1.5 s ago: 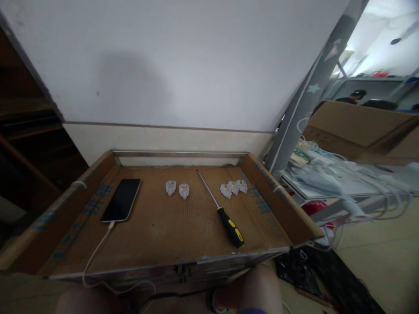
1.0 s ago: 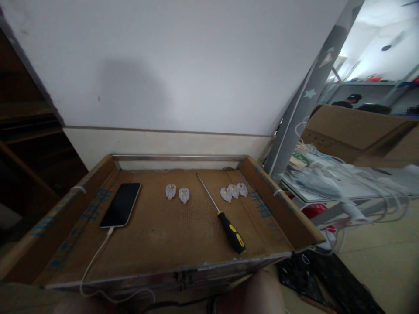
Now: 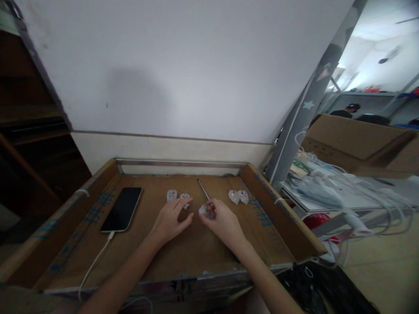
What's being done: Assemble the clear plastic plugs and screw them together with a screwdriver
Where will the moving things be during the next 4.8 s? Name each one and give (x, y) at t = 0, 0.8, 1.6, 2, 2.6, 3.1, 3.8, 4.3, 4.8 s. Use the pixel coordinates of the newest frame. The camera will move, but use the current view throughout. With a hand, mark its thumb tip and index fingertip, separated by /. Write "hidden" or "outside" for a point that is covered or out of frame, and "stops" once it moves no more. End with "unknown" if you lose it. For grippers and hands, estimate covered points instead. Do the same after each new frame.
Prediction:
black and yellow screwdriver: (209, 200) (228, 231) (272, 229) (283, 234) (226, 194) (209, 177) (210, 180) (216, 183) (216, 183)
clear plastic plug: (206, 211) (192, 216) (192, 216) (191, 219) stops
left hand: (190, 212)/(192, 199) (192, 223)/(192, 206) (196, 225)/(193, 209) (191, 225)/(195, 209) (194, 227)/(194, 212) stops
right hand: (204, 211)/(207, 205) (233, 252)/(238, 240) (278, 210)/(285, 210) (333, 213)/(321, 223) (232, 162)/(239, 172) (205, 142)/(211, 149) (211, 132)/(212, 154) (222, 134)/(221, 138) (224, 128)/(221, 154)

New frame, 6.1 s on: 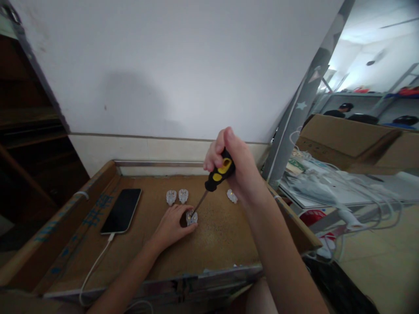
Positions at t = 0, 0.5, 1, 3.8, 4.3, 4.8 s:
black and yellow screwdriver: (213, 180) (213, 184) (216, 177) (229, 183) (222, 176) (224, 169)
left hand: (195, 223)/(193, 210) (194, 224)/(193, 212) (152, 199)/(144, 187) unknown
right hand: (224, 128)/(219, 152) (211, 136)/(212, 156) (212, 128)/(217, 141) (219, 140)/(229, 154) (226, 138)/(224, 135) (221, 137)/(215, 139)

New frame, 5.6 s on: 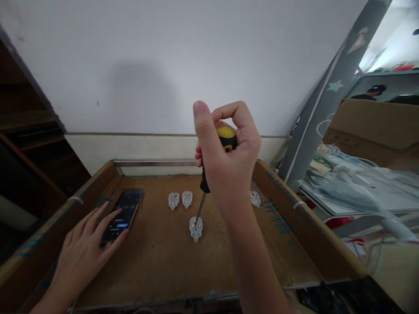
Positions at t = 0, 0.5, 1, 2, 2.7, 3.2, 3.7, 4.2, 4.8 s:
black and yellow screwdriver: (206, 181) (199, 164) (187, 152) (190, 141) (210, 173) (193, 186) (201, 184) (197, 189) (195, 196)
right hand: (193, 102)/(206, 124) (196, 105)/(212, 130) (193, 106)/(193, 116) (188, 104)/(183, 118) (210, 105)/(211, 116) (176, 110)/(171, 122) (181, 111)/(181, 113) (183, 116)/(196, 123) (180, 107)/(191, 139)

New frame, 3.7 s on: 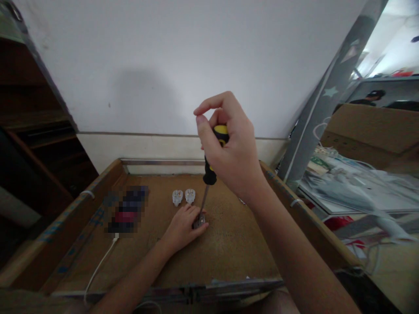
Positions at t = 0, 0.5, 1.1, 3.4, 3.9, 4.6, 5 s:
black and yellow screwdriver: (211, 173) (208, 175) (207, 179) (223, 164) (209, 161) (209, 169) (211, 171)
left hand: (206, 224)/(205, 216) (204, 224)/(206, 216) (202, 221)/(206, 219) (203, 224)/(206, 210) (203, 224)/(202, 207) stops
right hand: (196, 114)/(196, 115) (199, 118)/(209, 123) (198, 111)/(205, 135) (244, 115)/(225, 135) (199, 135)/(199, 128) (211, 166)/(191, 147) (212, 173)/(198, 148)

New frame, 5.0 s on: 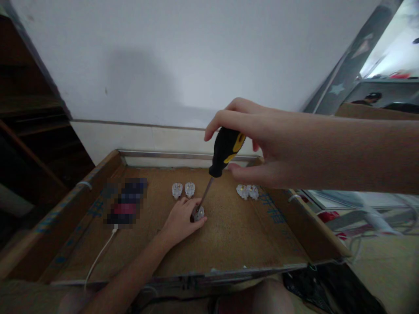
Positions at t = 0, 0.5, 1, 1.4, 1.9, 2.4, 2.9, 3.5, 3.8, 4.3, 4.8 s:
black and yellow screwdriver: (218, 164) (227, 170) (226, 172) (223, 175) (229, 169) (247, 159) (250, 228) (255, 215) stops
transparent plug cover: hidden hidden hidden hidden hidden hidden hidden hidden hidden (214, 201) (203, 191)
small brass plug pin: hidden hidden hidden hidden hidden hidden hidden hidden hidden (208, 201) (201, 190)
left hand: (203, 217)/(202, 202) (203, 217)/(203, 202) (203, 218)/(203, 203) (204, 218)/(203, 203) (204, 219)/(203, 202) (192, 201)/(195, 194) (189, 206)/(197, 196) (198, 221)/(198, 201) (199, 229)/(201, 202) (204, 230)/(200, 198) (201, 194)/(201, 192)
right hand: (221, 166)/(207, 140) (237, 163)/(218, 140) (227, 169)/(212, 140) (223, 172)/(211, 146) (234, 160)/(220, 142) (257, 148)/(239, 130) (276, 251)/(256, 249) (219, 212)/(221, 201) (197, 214)/(196, 206) (209, 202)/(209, 196) (206, 189)/(203, 185)

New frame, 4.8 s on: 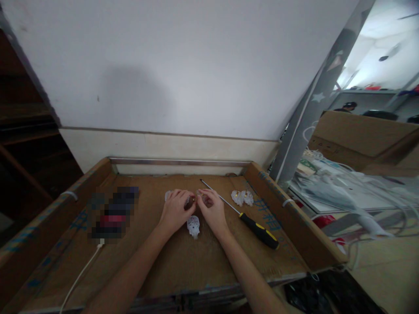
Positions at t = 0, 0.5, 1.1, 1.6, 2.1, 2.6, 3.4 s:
transparent plug cover: (197, 198) (203, 197) (201, 197) (206, 196) stops
left hand: (195, 202)/(195, 199) (186, 203)/(189, 198) (194, 203)/(194, 197) (188, 198)/(190, 194) (182, 199)/(185, 194) (184, 198)/(182, 192) (173, 191)/(175, 185)
right hand: (200, 197)/(197, 192) (204, 195)/(201, 194) (203, 195)/(201, 194) (211, 193)/(208, 191) (208, 198)/(208, 194) stops

